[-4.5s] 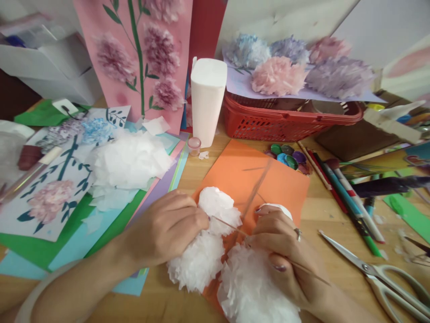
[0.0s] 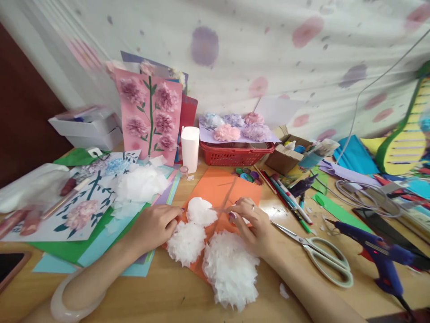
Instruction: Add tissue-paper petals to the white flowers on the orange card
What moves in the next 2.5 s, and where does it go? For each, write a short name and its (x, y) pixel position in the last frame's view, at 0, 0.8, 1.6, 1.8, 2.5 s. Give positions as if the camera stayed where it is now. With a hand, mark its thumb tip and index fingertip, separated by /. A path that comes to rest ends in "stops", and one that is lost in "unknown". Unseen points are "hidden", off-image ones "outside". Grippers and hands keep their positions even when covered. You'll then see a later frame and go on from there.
wooden craft stick: (238, 214) (266, 217) (262, 224) (261, 221) (269, 230)
orange card with white tissue flowers: (218, 221) (222, 231) (208, 252) (210, 251) (212, 248)
left hand: (171, 215)/(181, 218) (174, 259)/(193, 239) (139, 251)/(145, 238) (140, 283)/(131, 254) (187, 236)/(172, 227)
right hand: (233, 212)/(224, 213) (267, 228)/(262, 231) (272, 243)/(253, 236) (272, 248)/(254, 242) (274, 251)/(256, 245)

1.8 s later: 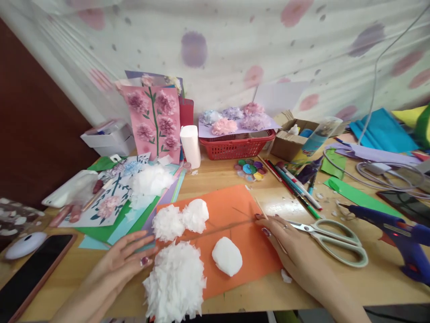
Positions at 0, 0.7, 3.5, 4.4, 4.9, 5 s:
wooden craft stick: (259, 206) (267, 214) (269, 217) (273, 212) (222, 272) (206, 283)
orange card with white tissue flowers: (214, 237) (217, 233) (201, 240) stops
left hand: (149, 255)/(145, 236) (186, 220)/(176, 214) (224, 305)/(223, 286) outside (220, 299)/(232, 281) (219, 273)/(233, 299)
right hand: (271, 230)/(254, 227) (272, 233)/(255, 228) (264, 232)/(258, 227) (271, 228)/(262, 226) outside/(220, 303) outside/(195, 316)

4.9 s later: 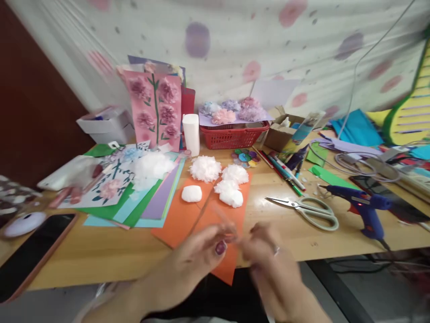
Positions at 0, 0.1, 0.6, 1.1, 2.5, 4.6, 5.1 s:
wooden craft stick: (228, 224) (215, 235) (190, 214) (192, 209) (185, 202) hidden hidden
blue hot glue gun: (363, 203) (363, 203) (363, 203) (288, 199) (238, 193) hidden hidden
left hand: (228, 241)/(234, 238) (227, 222)/(236, 248) (205, 194)/(201, 216) (205, 195)/(201, 212) (195, 195)/(195, 194) (248, 136)/(246, 132) unknown
right hand: (254, 260)/(229, 242) (227, 272)/(210, 251) (342, 201)/(356, 208) (272, 204)/(272, 206) (228, 198)/(234, 204) unknown

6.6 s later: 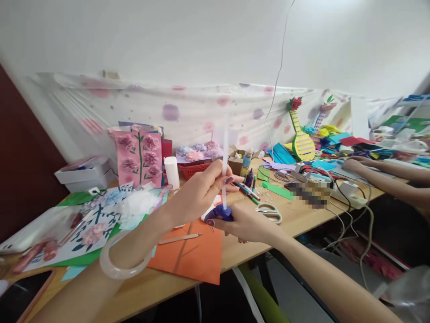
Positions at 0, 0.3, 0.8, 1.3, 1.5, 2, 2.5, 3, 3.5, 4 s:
blue hot glue gun: (219, 214) (224, 213) (227, 200) (217, 204) (214, 203) (214, 204) (212, 204) (215, 203) (218, 202) (222, 203)
long translucent glue stick: (225, 163) (280, 165) (276, 164) (256, 174) (247, 176) (239, 178) (235, 180) (236, 181) (241, 183) (255, 180)
left hand: (231, 176)/(229, 182) (244, 188)/(237, 195) (230, 182)/(226, 182) (197, 244)/(197, 250) (199, 246)/(199, 251) (198, 249)/(199, 252) (198, 250)/(199, 252) (197, 252)/(199, 254) (198, 252)/(199, 255) (195, 246)/(198, 252)
right hand: (210, 222)/(220, 227) (213, 222)/(223, 228) (215, 207)/(224, 215) (209, 203)/(219, 214) (206, 204)/(217, 216) (206, 207)/(214, 215) (205, 208)/(219, 214) (207, 208)/(220, 214) (210, 206)/(222, 213) (215, 205)/(226, 214)

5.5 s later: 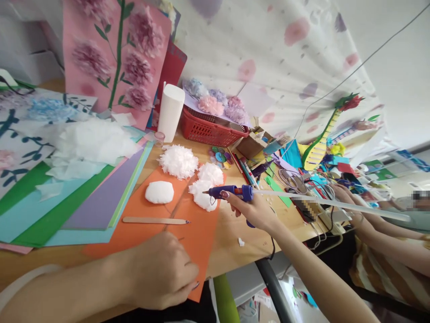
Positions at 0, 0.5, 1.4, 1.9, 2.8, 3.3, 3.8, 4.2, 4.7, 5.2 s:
blue hot glue gun: (230, 193) (228, 194) (236, 196) (236, 201) (241, 202) (241, 199) (241, 200) (241, 201) (241, 201) (237, 204)
long translucent glue stick: (331, 204) (322, 204) (328, 216) (322, 225) (320, 232) (315, 228) (317, 230) (316, 231) (315, 228) (317, 232)
left hand: (189, 277)/(176, 286) (190, 275)/(181, 281) (195, 269)/(209, 245) (191, 269)/(209, 246) (187, 265)/(209, 248) (187, 261)/(210, 247) (185, 264)/(208, 248) (184, 262)/(208, 248) (186, 262)/(208, 248) (191, 271)/(209, 249)
right hand: (221, 192)/(227, 206) (221, 192)/(218, 202) (229, 197)/(226, 204) (230, 200)/(226, 209) (235, 199)/(231, 211) (235, 198)/(225, 201) (235, 197)/(225, 205) (234, 198)/(226, 205) (234, 199)/(225, 201) (229, 202)/(223, 207)

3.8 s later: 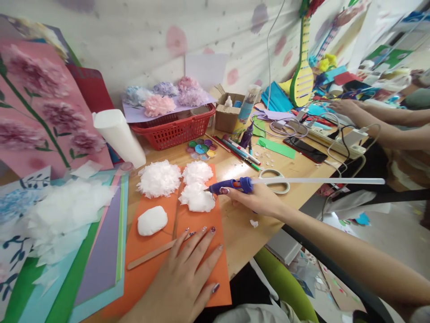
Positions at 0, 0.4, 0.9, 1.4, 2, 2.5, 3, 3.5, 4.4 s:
blue hot glue gun: (231, 187) (233, 187) (232, 187) (228, 193) (217, 199) (209, 203) (206, 214) (226, 214) hidden
long translucent glue stick: (318, 181) (319, 181) (316, 179) (317, 185) (301, 189) (293, 199) (304, 232) (356, 232) hidden
left hand: (206, 273)/(221, 248) (204, 271)/(221, 248) (205, 272)/(221, 248) (213, 277)/(222, 249) (218, 283)/(219, 250) (219, 283)/(218, 250) (221, 281)/(219, 248) (217, 282)/(219, 251) (210, 278)/(224, 259)
right hand: (222, 189)/(221, 197) (222, 189)/(222, 197) (222, 191)/(219, 194) (218, 197)/(219, 201) (206, 204)/(213, 208) (199, 210)/(222, 216) (192, 221)/(220, 224) (211, 223)/(232, 227) unknown

